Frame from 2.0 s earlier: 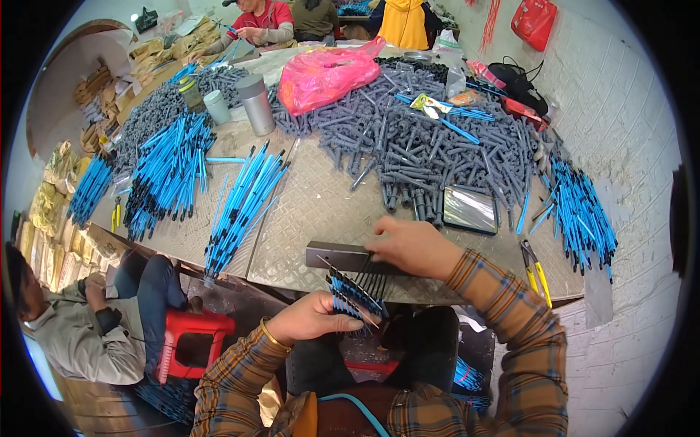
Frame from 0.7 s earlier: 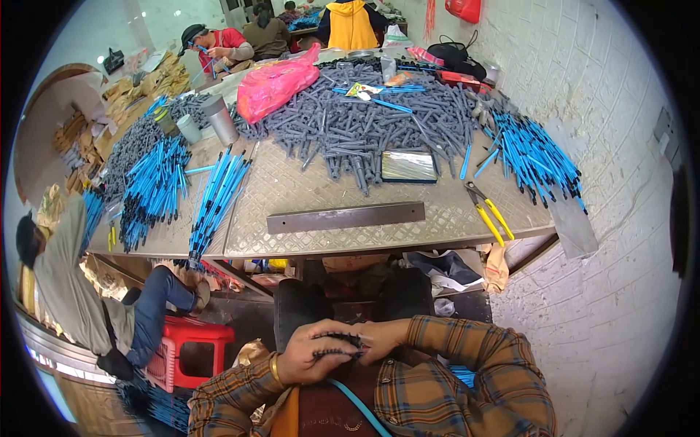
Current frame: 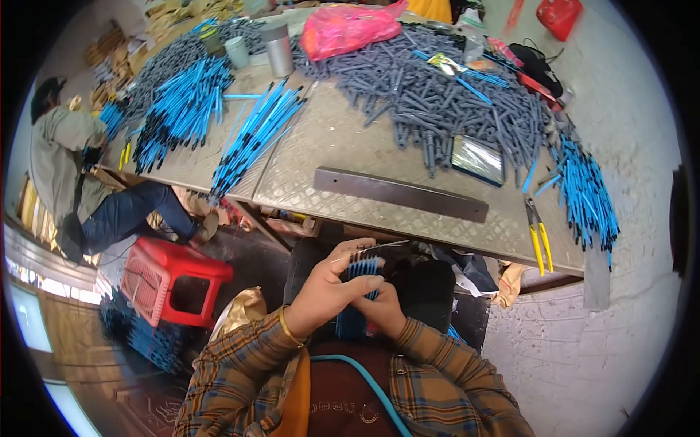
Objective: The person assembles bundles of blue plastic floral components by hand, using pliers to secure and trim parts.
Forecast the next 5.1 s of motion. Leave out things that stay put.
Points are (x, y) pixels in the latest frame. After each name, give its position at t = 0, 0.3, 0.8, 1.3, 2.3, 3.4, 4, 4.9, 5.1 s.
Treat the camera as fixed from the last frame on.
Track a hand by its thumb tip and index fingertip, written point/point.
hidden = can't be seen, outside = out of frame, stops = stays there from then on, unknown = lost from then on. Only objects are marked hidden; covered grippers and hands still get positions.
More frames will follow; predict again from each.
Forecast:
bundle of blue ribs with black tips: (361, 286) (355, 283) (357, 285) (367, 284) (345, 284) stops
grey plastic tube hub: hidden hidden hidden hidden (317, 223) (313, 229) (318, 233) (326, 237) (327, 235)
left hand: (373, 282)/(377, 263) (335, 262)/(328, 233) (318, 229)/(326, 220) (378, 73)/(369, 71) (312, 214)/(322, 208) (323, 245)/(323, 222) (319, 250)/(328, 227) (325, 257)/(334, 232) (326, 254)/(336, 231)
right hand: (347, 297)/(346, 289) (344, 281)/(342, 279) (343, 285)/(341, 284) (356, 286)/(350, 285) (333, 282)/(330, 280) (329, 283)/(328, 281) (335, 280)/(331, 284) (337, 273)/(329, 279) (336, 274)/(328, 279)

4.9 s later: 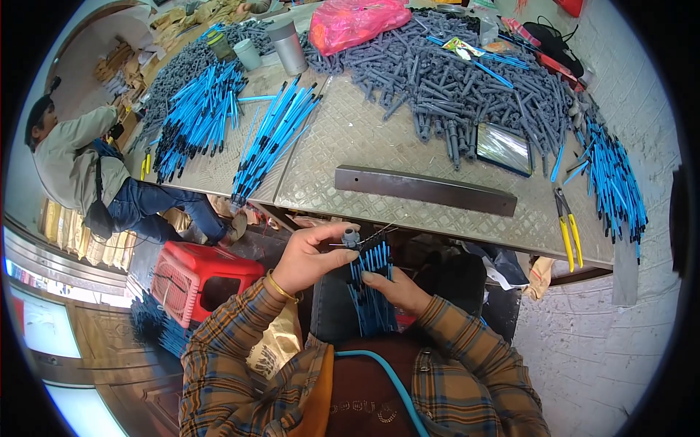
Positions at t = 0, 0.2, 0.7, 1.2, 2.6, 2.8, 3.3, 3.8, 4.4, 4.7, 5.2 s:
grey plastic tube hub: (351, 237) (352, 235) (350, 243) (359, 243) (361, 241) (357, 246) (368, 238) (367, 241) (359, 237) (356, 234) (352, 235)
left hand: (351, 257)/(360, 231) (352, 255)/(362, 231) (346, 258)/(356, 234) (354, 254)/(363, 236) (360, 259)/(372, 237) (362, 261)/(370, 239) (365, 259)/(381, 241) (363, 259)/(377, 240) (355, 258)/(369, 241) (353, 254)/(367, 238) (351, 253)/(364, 235)
right hand: (364, 272)/(357, 278) (364, 273)/(357, 278) (363, 276)/(352, 282) (367, 280)/(357, 284) (378, 277)/(374, 266) (374, 283)/(375, 273) (382, 275)/(367, 272) (371, 281)/(366, 272) (370, 278)/(365, 277) (367, 276)/(365, 268) (365, 269)/(357, 262)

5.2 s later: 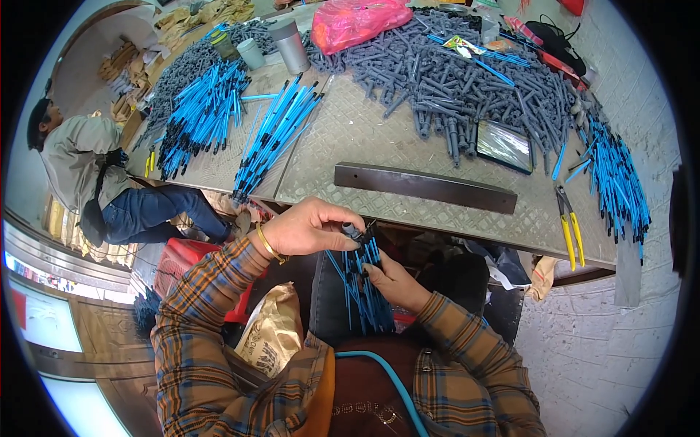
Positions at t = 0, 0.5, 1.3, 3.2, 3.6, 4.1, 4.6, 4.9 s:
grey plastic tube hub: (351, 231) (353, 236) (359, 239) (356, 232) (348, 230) (337, 226) stops
left hand: (350, 248)/(363, 231) (351, 255)/(365, 237) (369, 254)/(369, 238) (373, 236)/(370, 232) (361, 233)/(364, 231) (345, 231)/(357, 229) stops
right hand: (364, 266)/(357, 259) (371, 267)/(362, 266) (374, 274)/(377, 274) (380, 264)/(382, 254) (376, 270)/(379, 264) (368, 272)/(372, 265) stops

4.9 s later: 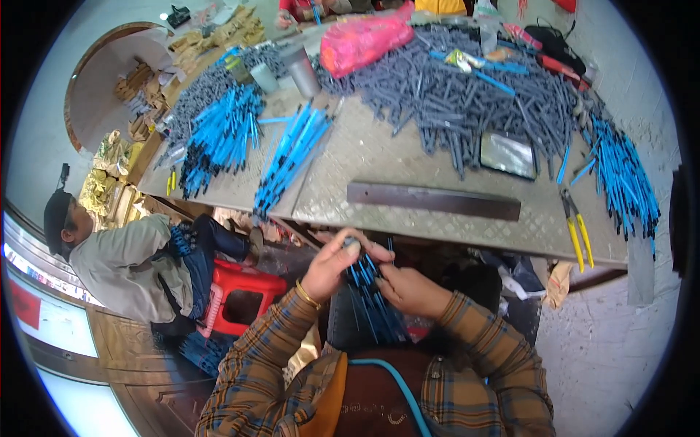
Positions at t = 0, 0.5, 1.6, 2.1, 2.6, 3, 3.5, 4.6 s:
bundle of blue ribs with black tips: (370, 288) (370, 290) (410, 307) (388, 338) (381, 349) (437, 398) (432, 329) (398, 323)
grey plastic tube hub: (350, 244) (353, 249) (394, 262) (353, 303) (371, 305) (449, 391) (436, 312) (398, 315)
yellow-handled pliers: (575, 226) (575, 226) (575, 226) (575, 226) (575, 226) (575, 226) (575, 226) (452, 299)
left hand: (358, 246)/(371, 248) (362, 251)/(372, 251) (414, 269)/(408, 264) (379, 303)/(369, 297) (394, 312)/(384, 303) (452, 397)/(453, 389) (445, 318)/(439, 310) (414, 322)/(407, 313)
right hand: (379, 287)/(385, 279) (378, 292)/(385, 283) (429, 280)/(427, 257) (383, 304)/(382, 293) (388, 303)/(392, 298) (463, 314)/(452, 304) (579, 244)/(587, 228) (477, 300)/(471, 289)

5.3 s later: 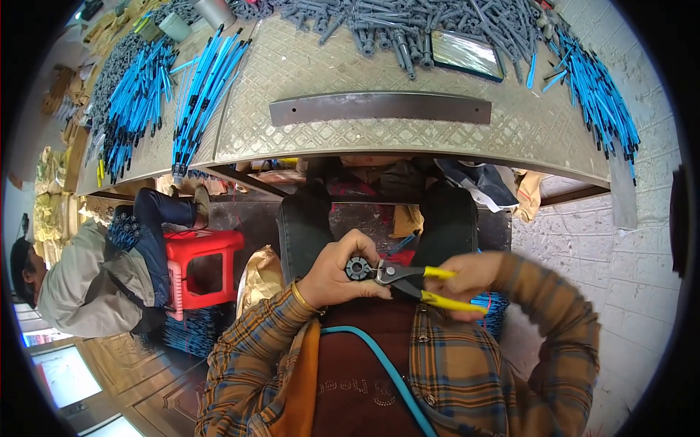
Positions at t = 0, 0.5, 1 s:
left hand: (382, 287)/(370, 259) (385, 298)/(379, 260) (391, 286)/(386, 254)
right hand: (442, 292)/(436, 300) (457, 309)/(423, 309) (446, 306)/(420, 289)

